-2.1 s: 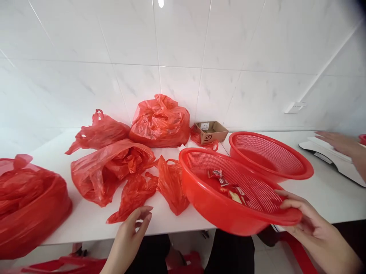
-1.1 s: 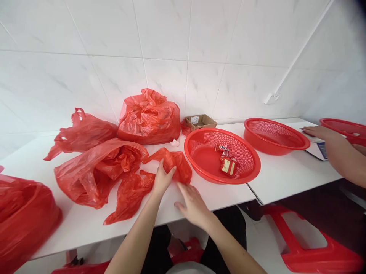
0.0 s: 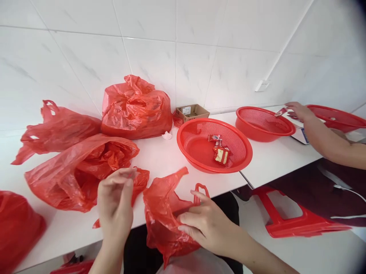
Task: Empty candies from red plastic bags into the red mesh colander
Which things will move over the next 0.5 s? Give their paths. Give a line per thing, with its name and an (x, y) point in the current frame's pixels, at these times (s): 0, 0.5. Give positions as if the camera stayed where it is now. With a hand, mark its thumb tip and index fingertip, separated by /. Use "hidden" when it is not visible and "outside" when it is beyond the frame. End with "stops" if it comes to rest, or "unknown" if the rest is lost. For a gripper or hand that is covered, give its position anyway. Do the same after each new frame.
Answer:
small red plastic bag: (169, 217) (168, 241)
left hand: (134, 182)/(125, 183) (143, 222)/(150, 222)
right hand: (183, 224)/(183, 233) (189, 240)/(200, 252)

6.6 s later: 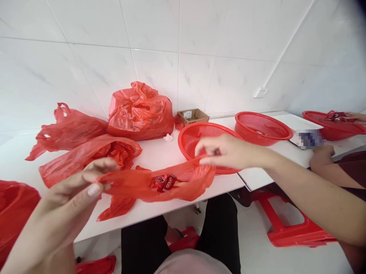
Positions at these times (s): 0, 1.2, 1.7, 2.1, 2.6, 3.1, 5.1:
small red plastic bag: (160, 183) (175, 185) (182, 191) (186, 187) (181, 205) (179, 190) (112, 134)
left hand: (99, 175)/(106, 180) (177, 170)/(178, 172) (162, 167)/(170, 163) (142, 177)/(145, 192) (185, 177)/(182, 188) (176, 178)/(177, 178) (86, 138)/(95, 145)
right hand: (203, 164)/(201, 162) (183, 160)/(173, 159) (190, 165)/(189, 174) (212, 156)/(211, 164) (174, 163)/(169, 158) (186, 183)/(185, 176) (184, 193)/(178, 194)

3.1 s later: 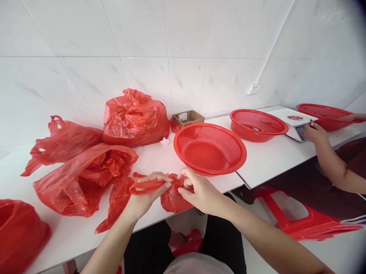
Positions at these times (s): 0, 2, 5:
small red plastic bag: (174, 195) (100, 145) hidden
left hand: (170, 183)/(172, 182) (72, 152)/(83, 158) unknown
right hand: (181, 187)/(180, 180) (179, 198)/(173, 199) (216, 190)/(216, 165)

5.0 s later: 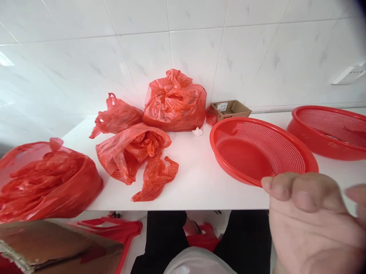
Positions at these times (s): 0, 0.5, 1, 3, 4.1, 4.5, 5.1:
red mesh colander: (332, 132) (332, 132) (332, 132) (269, 162) (248, 145) stops
small red plastic bag: (156, 177) (156, 177) (156, 177) (155, 179) (194, 197) (196, 201) (182, 203)
red polka-dot candy packet: hidden hidden hidden (235, 167) (233, 147) stops
dark red candy packets: hidden hidden hidden (278, 170) (264, 157) stops
small red and white candy packet: hidden hidden hidden (252, 150) (250, 140) stops
small dark red candy packet: hidden hidden hidden (219, 158) (221, 140) stops
right hand: (329, 244)/(331, 199) (269, 184)/(262, 176) (324, 176)/(325, 164) (300, 195)/(306, 187) (225, 199)/(225, 202) (206, 218)/(198, 217) (212, 205)/(208, 189)

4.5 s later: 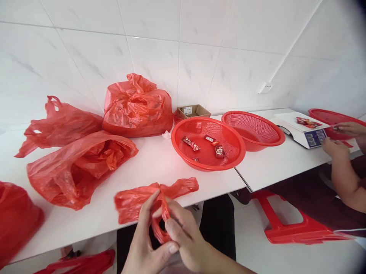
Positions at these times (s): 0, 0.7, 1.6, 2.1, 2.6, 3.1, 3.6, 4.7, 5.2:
small red plastic bag: (154, 202) (150, 209) (160, 184) (161, 198) (174, 201) (171, 202) (173, 197) (173, 195) (174, 199)
red polka-dot candy packet: (194, 146) (194, 146) (194, 146) (194, 146) (194, 146) (191, 144) (168, 176) (166, 183) (166, 183)
dark red candy packets: (220, 152) (220, 152) (220, 152) (220, 152) (220, 152) (220, 152) (220, 152) (220, 148) (169, 196)
left hand: (171, 237)/(155, 200) (113, 200)/(122, 194) (131, 179)/(130, 164) (131, 205)/(143, 185) (144, 204)/(150, 185) (144, 205)/(149, 185) (150, 193)/(150, 177) (148, 194)/(146, 178) (152, 191)/(148, 176)
right hand: (169, 216)/(162, 218) (182, 203)/(178, 189) (179, 210)/(181, 209) (181, 193)/(169, 179) unknown

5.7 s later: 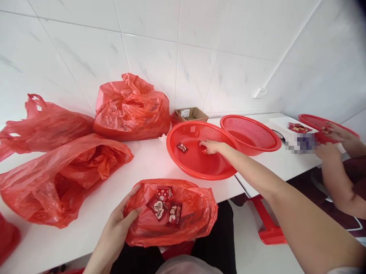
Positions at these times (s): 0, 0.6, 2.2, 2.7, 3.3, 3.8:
small red plastic bag: (170, 213) (159, 204) (138, 219) (124, 230) (160, 230) (157, 214)
small red and white candy packet: (202, 145) (187, 148) hidden hidden hidden hidden
left hand: (142, 201)/(137, 185) (137, 199)/(124, 182) (100, 234)/(95, 219) (23, 243)/(10, 232) (163, 175)/(163, 175) (162, 177)/(167, 177)
right hand: (205, 153)/(200, 146) (186, 157)/(185, 156) (187, 200)/(182, 193) (215, 160)/(205, 159) (156, 174)/(144, 160) (170, 200)/(170, 187)

